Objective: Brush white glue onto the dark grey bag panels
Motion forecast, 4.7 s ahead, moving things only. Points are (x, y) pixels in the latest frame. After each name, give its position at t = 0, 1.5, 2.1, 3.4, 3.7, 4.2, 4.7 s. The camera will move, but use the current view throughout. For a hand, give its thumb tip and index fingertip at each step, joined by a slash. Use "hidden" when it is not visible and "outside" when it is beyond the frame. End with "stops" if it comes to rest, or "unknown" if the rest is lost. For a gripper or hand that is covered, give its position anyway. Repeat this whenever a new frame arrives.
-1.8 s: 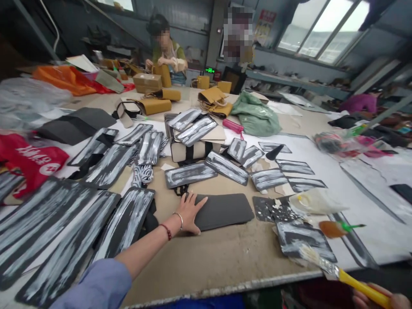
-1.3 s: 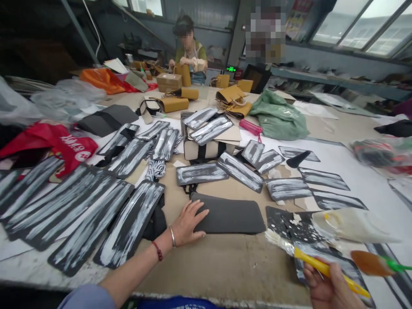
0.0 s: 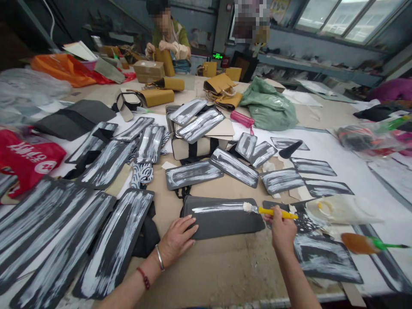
yellow-handled glue brush: (268, 211) (286, 240) (241, 244) (200, 248) (209, 218) (265, 212) (286, 215)
left hand: (191, 238)/(199, 228) (189, 237)/(195, 229) (189, 239)/(192, 231) (187, 237)/(187, 238) (187, 237)/(190, 237) (188, 236)/(191, 236) (189, 237)/(194, 233)
right hand: (275, 205)/(271, 209) (286, 243)/(282, 237) (235, 252)/(233, 241) (203, 256)/(196, 247) (215, 213)/(212, 213) (270, 207)/(267, 209) (292, 213)/(287, 213)

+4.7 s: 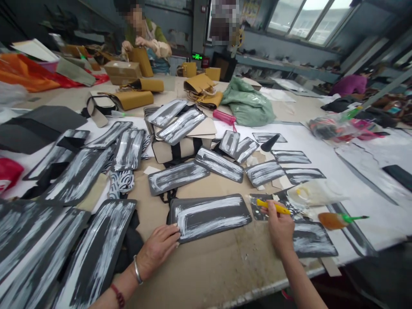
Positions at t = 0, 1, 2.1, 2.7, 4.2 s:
yellow-handled glue brush: (267, 205) (218, 231) (225, 222) (258, 222) (214, 216)
left hand: (175, 242)/(181, 237) (175, 243)/(179, 238) (174, 243)/(176, 243) (174, 244)/(177, 243) (179, 224)/(177, 224)
right hand: (272, 202)/(269, 203) (210, 240)/(208, 230) (226, 220)/(226, 219) (258, 225)/(257, 221) (222, 212)/(220, 213)

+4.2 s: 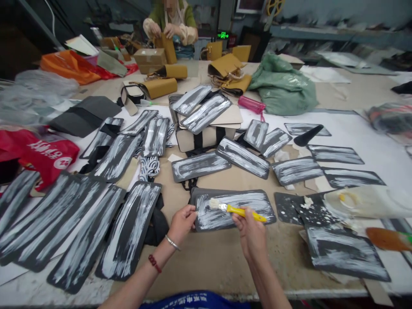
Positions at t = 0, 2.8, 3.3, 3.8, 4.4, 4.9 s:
yellow-handled glue brush: (236, 210) (354, 201) hidden hidden (217, 199) (273, 201)
dark grey bag panel: (234, 209) (235, 255) (235, 256) (230, 256) stops
left hand: (200, 212)/(198, 212) (193, 247)/(192, 244) (188, 256)/(191, 249) (201, 230)/(205, 218) (197, 230)/(203, 218) (197, 226)/(203, 218)
right hand: (246, 208)/(242, 209) (355, 195)/(357, 201) unknown

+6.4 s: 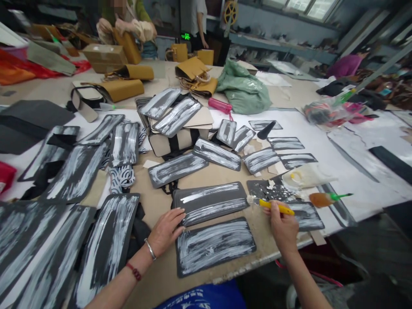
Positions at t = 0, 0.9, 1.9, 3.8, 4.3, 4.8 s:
yellow-handled glue brush: (269, 205) (246, 196) (186, 211) (269, 204) (210, 220) (268, 204)
right hand: (272, 202)/(269, 202) (244, 199)/(240, 195) (186, 219)/(179, 214) (274, 200)/(272, 202) (218, 215)/(217, 215) (268, 200)/(264, 200)

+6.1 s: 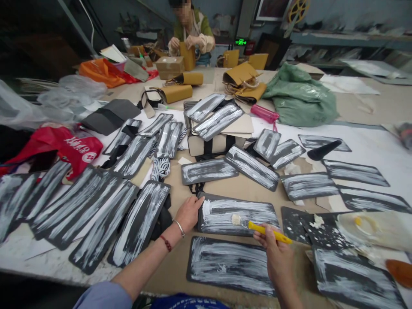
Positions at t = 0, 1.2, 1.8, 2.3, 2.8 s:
yellow-handled glue brush: (259, 228) (271, 229) (306, 250) (268, 241) (256, 230)
dark grey bag panel: (238, 216) (236, 219) (197, 217) (159, 244) hidden
left hand: (194, 207)/(204, 199) (206, 214)/(203, 204) (157, 237)/(160, 234) (133, 288)/(132, 287) unknown
right hand: (267, 227)/(262, 226) (282, 227)/(277, 226) (321, 253)/(323, 253) (282, 243)/(280, 241) (267, 229)/(264, 227)

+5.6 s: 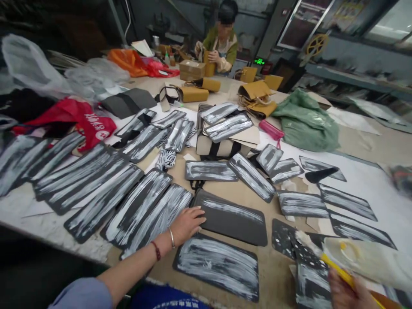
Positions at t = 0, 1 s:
yellow-handled glue brush: (338, 270) (244, 214)
right hand: (350, 269)/(345, 269) (252, 210)/(250, 213)

